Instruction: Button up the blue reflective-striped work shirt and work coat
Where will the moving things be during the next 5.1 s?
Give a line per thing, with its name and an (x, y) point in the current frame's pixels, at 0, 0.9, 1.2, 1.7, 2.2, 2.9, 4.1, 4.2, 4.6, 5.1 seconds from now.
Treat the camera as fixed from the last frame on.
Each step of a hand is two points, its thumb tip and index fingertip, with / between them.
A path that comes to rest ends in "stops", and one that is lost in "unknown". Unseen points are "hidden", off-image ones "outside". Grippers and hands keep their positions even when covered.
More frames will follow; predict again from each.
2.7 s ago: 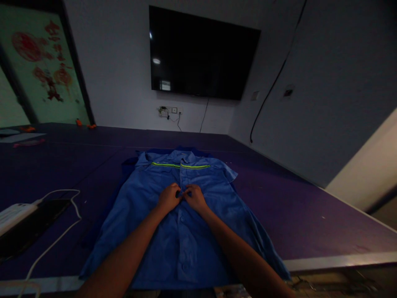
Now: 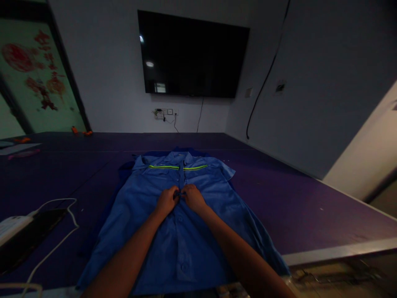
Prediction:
left hand: (177, 198)/(180, 195) (177, 198)/(180, 192) (177, 198)/(180, 193) (177, 198)/(180, 193) (176, 197)/(179, 195) (185, 223)/(174, 224) (179, 224)/(171, 225) (179, 225)/(171, 225) (178, 224)/(171, 225) (177, 229)/(174, 223)
right hand: (184, 196)/(180, 194) (183, 196)/(179, 193) (183, 197)/(180, 194) (183, 196)/(181, 196) (183, 196)/(180, 195) (188, 186)/(186, 181) (180, 222)/(180, 225) stops

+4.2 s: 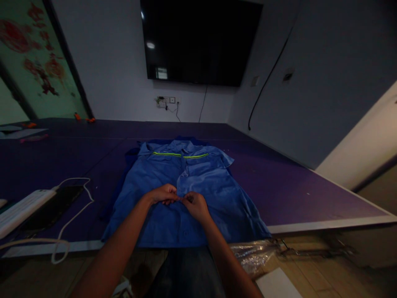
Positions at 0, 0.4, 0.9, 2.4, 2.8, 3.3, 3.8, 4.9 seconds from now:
left hand: (182, 201)/(175, 201) (181, 200)/(175, 201) (180, 204)/(178, 200) (182, 207)/(184, 201) (184, 206)/(185, 200) (184, 206)/(184, 202) (186, 205)/(187, 200) (191, 209)/(180, 211)
right hand: (182, 200)/(183, 202) (183, 199)/(184, 203) (183, 197)/(184, 202) (185, 197)/(185, 203) (186, 196)/(185, 203) (183, 199)/(186, 204) (185, 195)/(188, 202) (195, 186)/(194, 197)

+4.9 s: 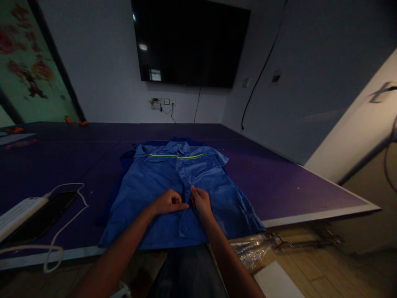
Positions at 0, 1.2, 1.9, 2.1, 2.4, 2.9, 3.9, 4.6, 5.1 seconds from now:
left hand: (189, 209)/(178, 212) (184, 230)/(183, 239) (185, 239)/(188, 232) (183, 240)/(189, 231) (181, 240)/(187, 230) (182, 234)/(186, 231) (174, 159)/(177, 157) stops
right hand: (192, 186)/(191, 197) (192, 233)/(191, 236) (193, 229)/(188, 232) (193, 232)/(181, 225) (192, 231)/(186, 232) (192, 232)/(186, 233) (175, 156)/(177, 161) unknown

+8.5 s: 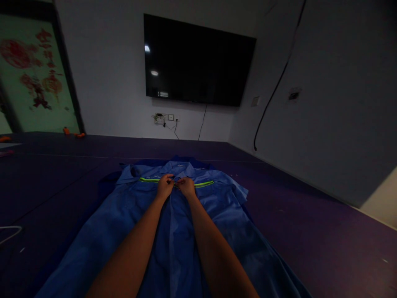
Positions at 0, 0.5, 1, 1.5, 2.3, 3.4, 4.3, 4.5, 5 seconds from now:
left hand: (173, 181)/(174, 176) (173, 182)/(174, 176) (173, 182)/(175, 176) (173, 183)/(175, 177) (173, 182)/(175, 180) (172, 181)/(174, 179) (167, 197)/(171, 190) (167, 203)/(169, 200) (172, 206)/(176, 204)
right hand: (176, 184)/(176, 184) (176, 184)/(177, 184) (176, 182)/(177, 181) (178, 181)/(176, 182) (178, 182)/(176, 181) (178, 181)/(176, 182) (178, 199)/(171, 186) (179, 204)/(171, 194) (173, 199)/(175, 203)

